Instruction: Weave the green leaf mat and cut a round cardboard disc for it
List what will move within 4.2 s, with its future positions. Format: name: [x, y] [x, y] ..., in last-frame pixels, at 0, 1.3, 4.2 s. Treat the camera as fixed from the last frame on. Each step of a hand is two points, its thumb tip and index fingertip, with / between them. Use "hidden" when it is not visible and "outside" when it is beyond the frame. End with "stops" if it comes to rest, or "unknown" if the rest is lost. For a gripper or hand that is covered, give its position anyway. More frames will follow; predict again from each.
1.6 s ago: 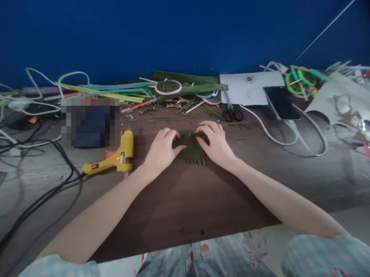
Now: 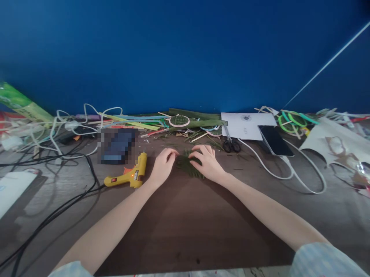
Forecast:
white printed cardboard piece: [246, 125] [242, 123] [190, 116]
left hand: [173, 154]/[178, 156] [175, 159]/[180, 159] [185, 216]/[217, 216]
right hand: [192, 161]/[190, 159] [241, 137]/[236, 123] [222, 115]/[207, 120]

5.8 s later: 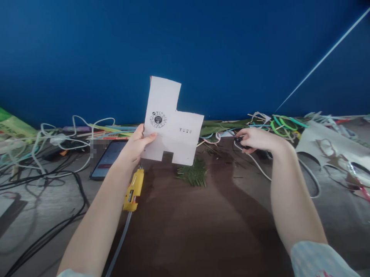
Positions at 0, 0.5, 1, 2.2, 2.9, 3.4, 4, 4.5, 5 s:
white printed cardboard piece: [170, 127] [166, 126] [172, 126] [171, 127] [175, 127] [178, 129] [177, 129] [181, 132] [179, 131]
black-handled scissors: [238, 140] [223, 145] [209, 146] [205, 147] [205, 148] [206, 150] [203, 149] stops
right hand: [241, 145]/[234, 138] [221, 152]/[219, 149] [214, 159]/[209, 153] [209, 157]/[205, 157] [208, 158]/[207, 159] [204, 159]/[196, 155] [202, 159]/[193, 155] [209, 161]/[205, 160] [206, 162]/[198, 159]

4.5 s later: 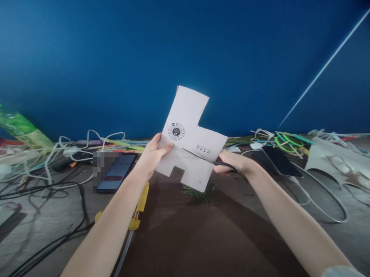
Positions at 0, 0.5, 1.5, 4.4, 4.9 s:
white printed cardboard piece: [190, 142] [188, 142] [189, 143] [210, 141] [202, 142]
left hand: [176, 143]/[172, 136] [174, 142]/[170, 135] [175, 146]/[172, 139] [207, 162]/[209, 173] [204, 157]/[205, 170]
right hand: [218, 172]/[214, 171] [216, 173]/[207, 170] [206, 174]/[192, 160] unknown

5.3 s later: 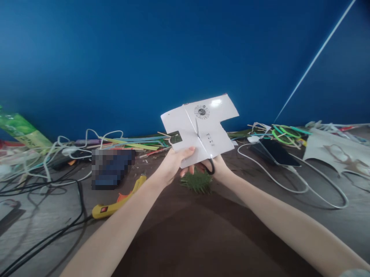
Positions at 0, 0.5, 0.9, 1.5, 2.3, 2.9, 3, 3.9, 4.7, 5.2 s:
white printed cardboard piece: [198, 129] [198, 125] [200, 128] [200, 126] [153, 99] [141, 86] [146, 91] [156, 98] [175, 119] [185, 113]
black-handled scissors: [203, 148] [202, 147] [203, 150] [202, 150] [216, 139] [230, 126] [231, 120] [209, 136] [204, 123] [206, 121]
left hand: [195, 147]/[197, 159] [194, 149]/[196, 159] [196, 150]/[195, 162] [196, 150]/[195, 161] [158, 128]/[157, 131] [143, 121]/[146, 121] [146, 122]/[149, 121] [156, 126]/[159, 123] [164, 136]/[167, 140] [182, 138]/[183, 140]
right hand: [191, 156]/[203, 164] [192, 158]/[199, 157] [191, 159]/[204, 165] [193, 159]/[203, 163] [208, 140]/[208, 146] [221, 127]/[221, 131] [220, 122]/[220, 125] [200, 136]/[202, 139] [192, 132]/[194, 127] [192, 125]/[196, 125]

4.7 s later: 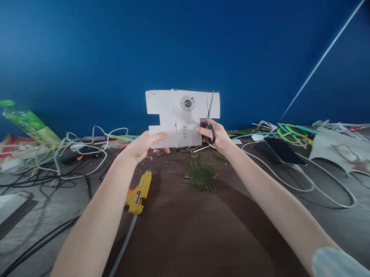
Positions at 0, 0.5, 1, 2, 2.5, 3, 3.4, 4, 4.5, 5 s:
white printed cardboard piece: [180, 115] [190, 110] [152, 98] [186, 113] [186, 112] [186, 112] [191, 114] [188, 118] [187, 116] [193, 121]
black-handled scissors: [208, 120] [211, 117] [204, 132] [201, 129] [200, 128] [199, 129] [198, 129] [200, 135] stops
left hand: [169, 132]/[172, 136] [186, 135]/[188, 137] [157, 124]/[159, 123] [175, 137]/[179, 138] [174, 137]/[175, 141] [173, 135]/[176, 139] [177, 140]/[176, 144] [173, 142]/[173, 149] [176, 133]/[179, 130] [182, 139]/[183, 137]
right hand: [196, 129]/[199, 124] [197, 122]/[200, 122] [198, 139]/[198, 141] unknown

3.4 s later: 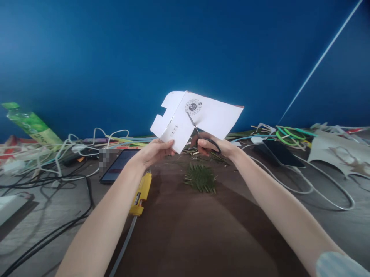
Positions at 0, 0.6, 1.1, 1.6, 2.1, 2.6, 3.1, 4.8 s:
white printed cardboard piece: [191, 117] [189, 121] [187, 119] [193, 123] [190, 121] [194, 127] stops
black-handled scissors: [198, 132] [200, 137] [197, 135] [197, 136] [197, 138] [200, 142] [199, 143] hidden
left hand: [177, 142]/[177, 146] [174, 144]/[174, 151] [176, 135]/[180, 133] [183, 141]/[184, 139] [180, 141]/[183, 139] [183, 144]/[185, 142] [184, 144]/[186, 142] [187, 146]/[188, 148]

